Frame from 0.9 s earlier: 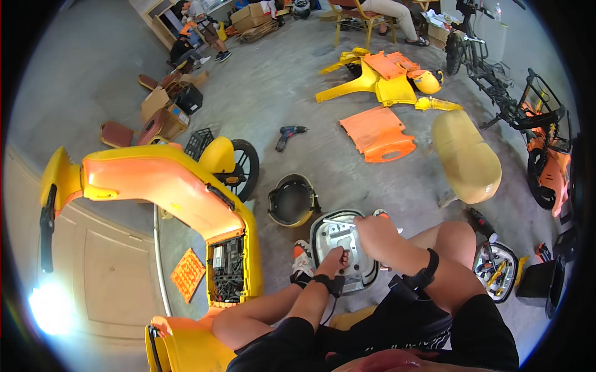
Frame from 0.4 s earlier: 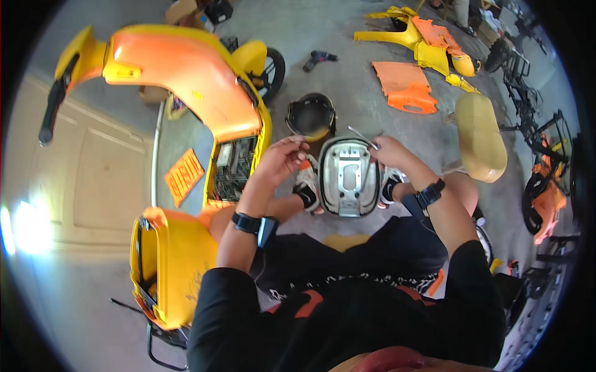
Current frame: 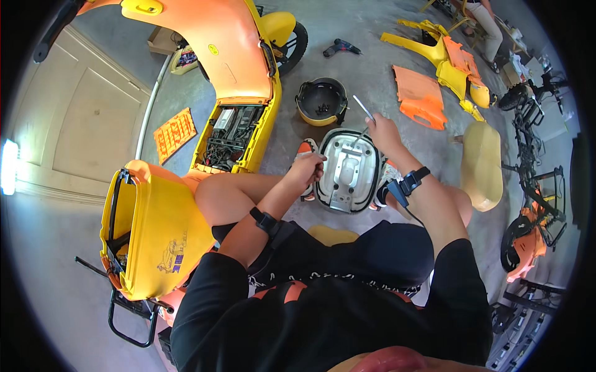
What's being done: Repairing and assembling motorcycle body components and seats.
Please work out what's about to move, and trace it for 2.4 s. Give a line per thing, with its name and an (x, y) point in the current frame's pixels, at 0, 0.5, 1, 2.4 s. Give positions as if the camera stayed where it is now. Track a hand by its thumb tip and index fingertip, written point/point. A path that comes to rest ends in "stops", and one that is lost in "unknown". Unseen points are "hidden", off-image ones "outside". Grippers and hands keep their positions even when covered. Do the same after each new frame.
metal T-handle socket wrench: (370, 116) (368, 114) (353, 104) (369, 123)
left hand: (320, 159)/(324, 160) (328, 169)/(333, 172) (333, 179)/(338, 178) (322, 196)/(317, 198)
right hand: (366, 120)/(372, 124) (368, 117)/(373, 122) (352, 104)/(359, 106) (366, 131)/(367, 126)

